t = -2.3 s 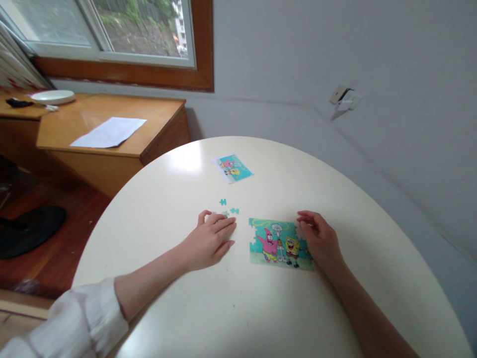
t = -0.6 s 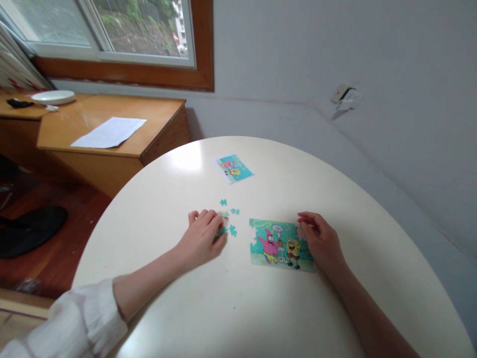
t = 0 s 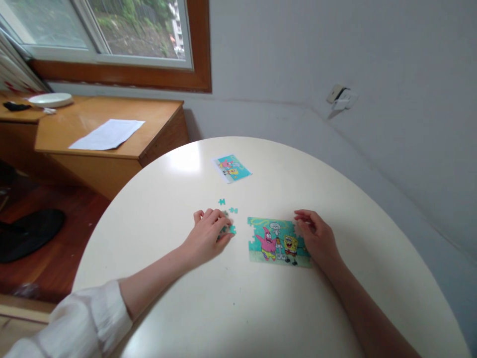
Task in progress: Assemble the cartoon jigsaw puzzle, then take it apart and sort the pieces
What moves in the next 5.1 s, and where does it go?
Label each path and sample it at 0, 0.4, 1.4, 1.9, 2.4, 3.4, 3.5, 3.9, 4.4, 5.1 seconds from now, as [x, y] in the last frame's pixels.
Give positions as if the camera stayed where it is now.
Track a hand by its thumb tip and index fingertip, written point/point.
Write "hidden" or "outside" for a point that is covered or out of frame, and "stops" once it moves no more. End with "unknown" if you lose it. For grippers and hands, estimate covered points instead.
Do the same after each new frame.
teal jigsaw piece: [233, 230] [233, 231] [233, 230] [234, 233] [234, 232] [236, 237] [235, 234] [253, 228] [255, 232] [253, 234]
left hand: [230, 233]/[232, 227] [229, 234]/[231, 231] [228, 233]/[231, 230] [226, 234]/[230, 232] [233, 238]/[235, 226] [230, 237]/[233, 237] [232, 232]/[233, 233] [254, 231]/[250, 232] [252, 235]/[250, 236] [251, 235]/[249, 235]

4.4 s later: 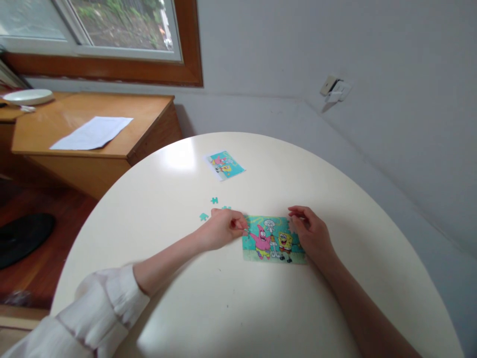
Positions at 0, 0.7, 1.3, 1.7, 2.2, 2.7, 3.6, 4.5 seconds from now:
left hand: [244, 233]/[242, 234] [243, 233]/[242, 234] [242, 233]/[242, 235] [226, 216]/[227, 221] [205, 210]/[212, 212] [197, 196]/[202, 198] [207, 202]/[204, 205] [212, 244]/[207, 235]

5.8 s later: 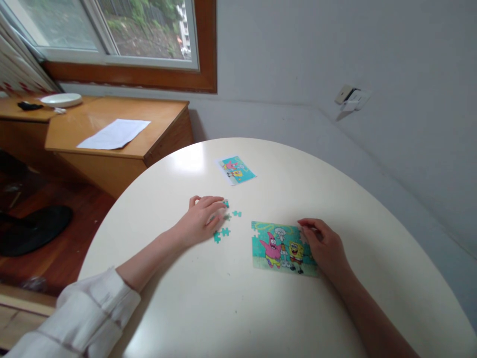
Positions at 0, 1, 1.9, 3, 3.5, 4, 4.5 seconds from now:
teal jigsaw piece: [226, 204] [221, 212] [221, 213] hidden hidden [293, 246] [332, 233]
left hand: [220, 215]/[228, 209] [215, 213]/[224, 213] [217, 216]/[220, 215] [255, 264]/[254, 268] [259, 269]/[258, 268] [259, 270]/[257, 268] [258, 278]/[263, 268]
right hand: [304, 227]/[299, 224] [304, 228]/[298, 225] [304, 227]/[299, 225] [276, 254]/[263, 246] [277, 257]/[265, 251] [293, 247]/[289, 245] [335, 232]/[328, 227]

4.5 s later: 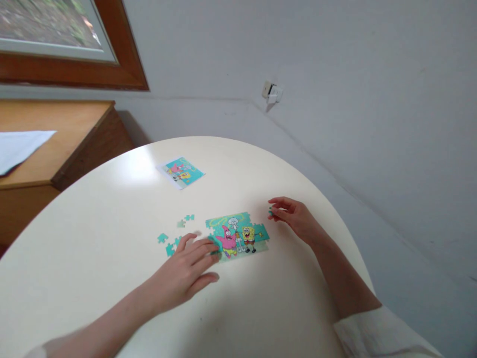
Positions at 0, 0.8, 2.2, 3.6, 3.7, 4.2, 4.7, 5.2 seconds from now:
teal jigsaw piece: [271, 210] [267, 213] [253, 213] [229, 234] [228, 234] hidden hidden hidden
left hand: [216, 275]/[220, 263] [210, 268]/[218, 270] [203, 248]/[203, 253] [198, 257]/[209, 252] [197, 257]/[208, 250] [199, 251]/[208, 250] [206, 257]/[213, 249] [207, 255]/[214, 256]
right hand: [271, 209]/[268, 205] [265, 214]/[262, 210] [252, 215]/[251, 214] [230, 235]/[226, 234] [230, 235]/[225, 234] [228, 238]/[218, 241] [226, 243]/[209, 245] [226, 242]/[211, 246]

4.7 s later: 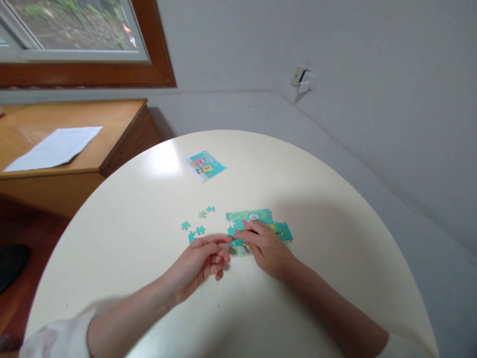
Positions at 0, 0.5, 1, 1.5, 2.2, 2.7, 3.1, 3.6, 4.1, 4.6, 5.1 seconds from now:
teal jigsaw piece: [232, 241] [230, 242] [231, 241] [231, 238] [229, 234] hidden hidden hidden hidden [224, 225] [228, 226]
left hand: [226, 248]/[233, 241] [226, 247]/[233, 249] [230, 243]/[236, 243] [230, 240]/[235, 241] [223, 237]/[225, 245] [216, 224]/[214, 236] [216, 223]/[213, 236] [217, 224]/[214, 237] [217, 224]/[214, 237] [216, 224]/[215, 235] [219, 227]/[220, 234]
right hand: [246, 237]/[228, 237] [246, 237]/[230, 239] [247, 237]/[230, 238] [247, 236]/[230, 236] [247, 236]/[231, 236] [244, 237]/[237, 235] [230, 238]/[227, 244] [231, 238]/[228, 244] [232, 237]/[227, 243] [236, 230]/[234, 229] [234, 233]/[228, 228]

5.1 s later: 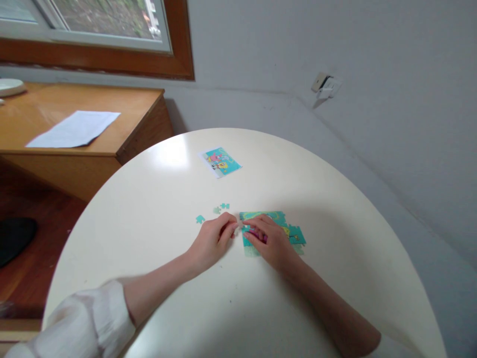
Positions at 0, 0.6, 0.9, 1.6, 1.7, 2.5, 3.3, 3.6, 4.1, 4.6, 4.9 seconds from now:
teal jigsaw piece: [241, 225] [242, 225] [243, 225] [243, 224] [244, 225] [246, 225] [248, 230] [249, 225] [247, 228] [253, 225] [252, 228]
left hand: [234, 224]/[235, 232] [237, 227]/[239, 233] [236, 228]/[239, 231] [251, 259]/[259, 262] [252, 259]/[258, 262] [251, 257]/[253, 261] [250, 256]/[250, 262] [249, 256]/[250, 262] [250, 256]/[250, 262] [243, 246]/[250, 247] [236, 234]/[241, 238]
right hand: [247, 232]/[242, 226] [248, 232]/[241, 228] [249, 232]/[242, 229] [250, 234]/[241, 228] [250, 235]/[241, 229] [251, 235]/[245, 228] [247, 234]/[253, 233] [249, 228]/[256, 228] [251, 232]/[252, 235] [255, 230]/[257, 232] [251, 232]/[257, 231]

